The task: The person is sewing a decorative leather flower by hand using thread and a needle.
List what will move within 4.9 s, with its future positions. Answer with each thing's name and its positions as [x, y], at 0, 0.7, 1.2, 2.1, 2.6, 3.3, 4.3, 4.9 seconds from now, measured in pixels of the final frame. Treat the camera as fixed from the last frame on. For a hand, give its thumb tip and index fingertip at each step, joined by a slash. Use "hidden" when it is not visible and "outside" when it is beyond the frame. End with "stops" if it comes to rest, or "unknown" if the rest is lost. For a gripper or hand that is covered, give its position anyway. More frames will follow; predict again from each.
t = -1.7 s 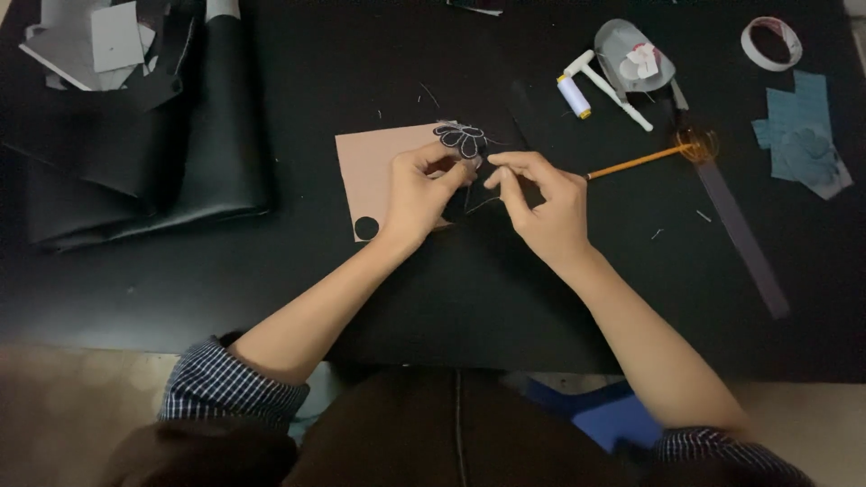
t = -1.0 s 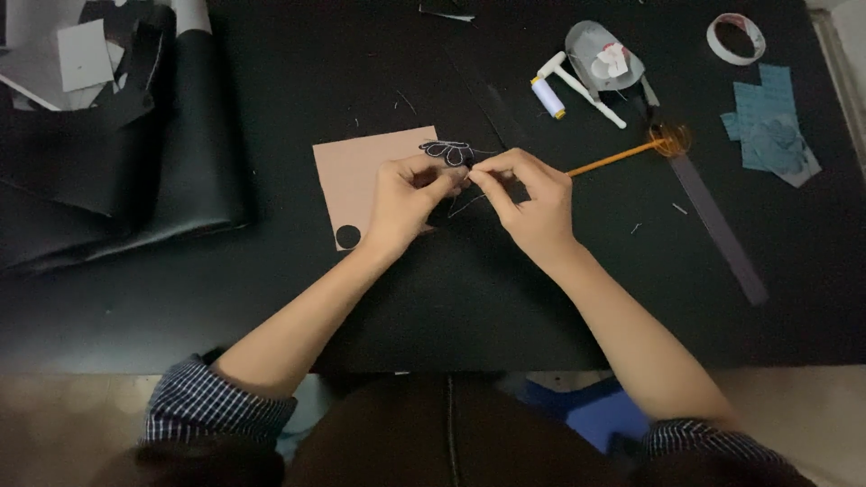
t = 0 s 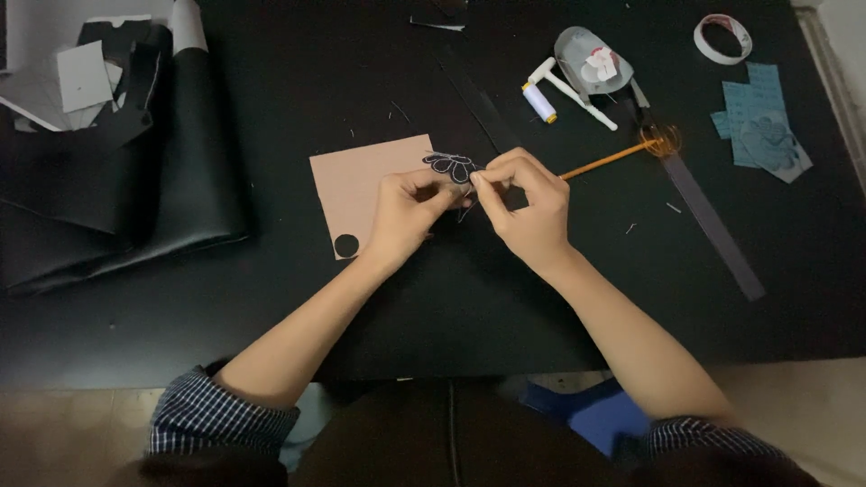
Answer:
sewing needle with white thread: [472, 176] [468, 171] [451, 179] [483, 177] [532, 109] [583, 115] [478, 152] [466, 168]
left hand: [462, 191]/[471, 180] [459, 180]/[463, 168] [387, 130]/[385, 125] [467, 183]/[469, 173] [450, 162]/[446, 151] [450, 158]/[444, 153] [455, 156]/[450, 157] [458, 160]/[456, 160]
right hand: [477, 172]/[480, 178] [473, 169]/[471, 169] [467, 194]/[448, 191] [481, 170]/[483, 169] [547, 114]/[546, 115] [613, 114]/[614, 115] [484, 159]/[480, 156] [469, 177]/[470, 166]

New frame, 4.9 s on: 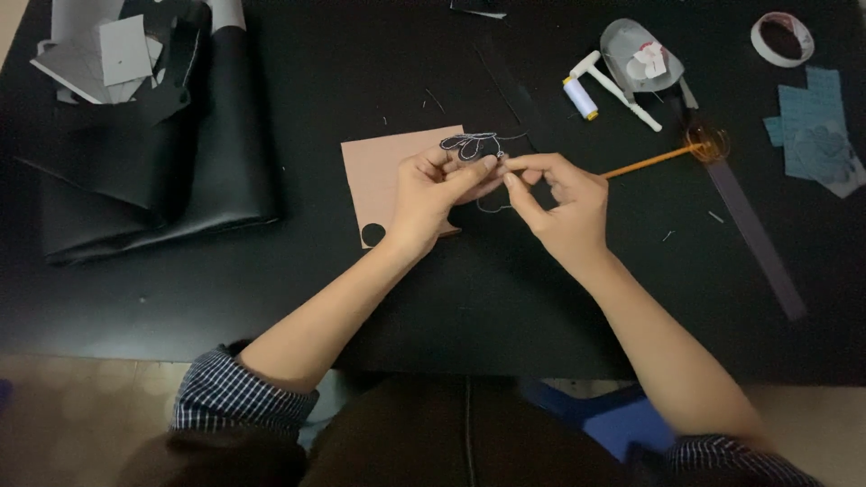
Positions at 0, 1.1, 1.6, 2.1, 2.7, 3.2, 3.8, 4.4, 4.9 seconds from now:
sewing needle with white thread: [503, 164] [514, 169] [552, 147] [611, 117] [603, 160] [629, 115] [529, 152] [506, 163] [506, 165]
left hand: [496, 155]/[492, 155] [490, 154]/[485, 156] [459, 132]/[455, 134] [438, 123]/[436, 133] [418, 124]/[429, 127] [424, 122]/[415, 126] [479, 145]/[481, 153] [491, 156]/[498, 166] [494, 157]/[501, 165]
right hand: [506, 174]/[508, 162] [518, 171]/[516, 176] [559, 156]/[554, 155] [630, 117]/[630, 125] [609, 166]/[605, 173] [669, 97]/[661, 89] [531, 151]/[531, 150] [510, 168]/[509, 163] [513, 164]/[510, 164]

